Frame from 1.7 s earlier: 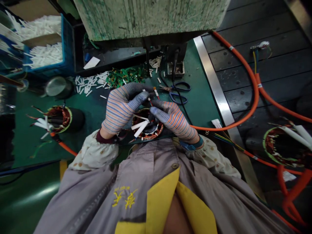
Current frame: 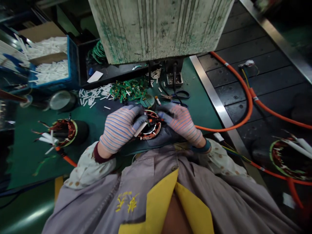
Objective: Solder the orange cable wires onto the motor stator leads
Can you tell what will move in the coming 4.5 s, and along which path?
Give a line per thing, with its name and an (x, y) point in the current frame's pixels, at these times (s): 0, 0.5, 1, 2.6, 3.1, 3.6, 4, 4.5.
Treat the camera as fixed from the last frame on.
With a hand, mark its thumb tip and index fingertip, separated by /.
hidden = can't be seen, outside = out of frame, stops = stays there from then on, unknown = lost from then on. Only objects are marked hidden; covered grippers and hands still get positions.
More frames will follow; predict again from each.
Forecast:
black soldering iron: (175, 69) (175, 69) (175, 69) (183, 74) (164, 116) (173, 125) (170, 126) (170, 111)
small green circuit board: hidden (146, 97) (146, 96) (151, 109) (149, 109) hidden hidden hidden
small red-handled brush: (158, 101) (162, 100) (162, 112) (167, 107) stops
left hand: (146, 116)/(143, 117) (142, 100)/(142, 96) (145, 100)/(145, 97) (151, 111)/(148, 112) (150, 111)/(148, 113) (147, 107)/(145, 105) (146, 107)/(143, 106) (146, 107)/(142, 106)
right hand: (155, 113)/(154, 110) (162, 104)/(160, 97) (161, 114)/(160, 110) (178, 76)/(169, 91) (158, 114)/(152, 107) (164, 125)/(162, 124) (161, 127)/(161, 126) (164, 113)/(158, 110)

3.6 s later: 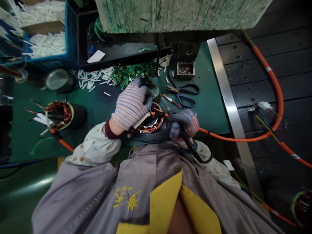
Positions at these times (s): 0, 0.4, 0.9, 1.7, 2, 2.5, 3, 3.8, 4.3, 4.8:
black soldering iron: (175, 122) (172, 121) (175, 106) (163, 100) (173, 119) (171, 120) (172, 106) (171, 118) stops
right hand: (165, 120)/(163, 118) (162, 122)/(162, 121) (167, 107)/(161, 102) (158, 94)/(154, 92) (164, 118)/(160, 116) (163, 119)/(159, 120) (161, 107)/(158, 101) (162, 116)/(160, 115) (159, 119)/(158, 118) (162, 117)/(160, 116)

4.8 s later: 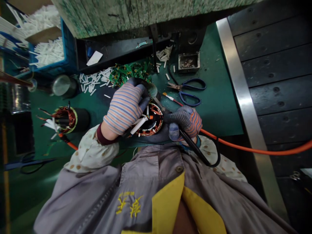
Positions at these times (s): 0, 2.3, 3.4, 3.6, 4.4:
black soldering iron: (172, 120) (169, 120) (164, 109) (164, 109) (168, 123)
right hand: (162, 119)/(161, 117) (159, 119)/(160, 119) (158, 105)/(153, 99) (160, 103)/(152, 98) (165, 123)/(158, 121)

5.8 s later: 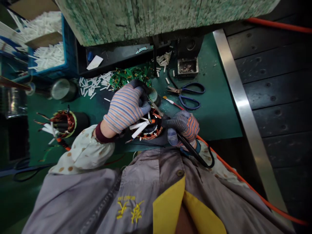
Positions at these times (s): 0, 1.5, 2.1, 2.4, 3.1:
black soldering iron: (169, 123) (205, 56) (181, 53) stops
blue-handled scissors: (187, 93) (187, 93) (176, 108) (171, 105) (170, 105)
left hand: (147, 102)/(144, 100) (145, 98)/(140, 99) (142, 97)/(144, 91) stops
right hand: (164, 126)/(156, 125) (178, 71)/(181, 56) (173, 112)/(171, 99) (173, 110)/(170, 98) (173, 109)/(167, 100)

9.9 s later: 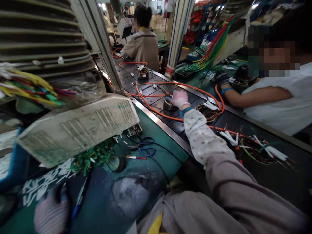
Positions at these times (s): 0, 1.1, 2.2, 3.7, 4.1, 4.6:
copper-wound motor stator with orange cable: (171, 104) hidden (131, 203) (133, 202) stops
left hand: (77, 203)/(85, 185) (72, 181)/(71, 175) (106, 162)/(108, 158) (111, 210)/(111, 202) (113, 219)/(116, 204) (115, 204)/(117, 203)

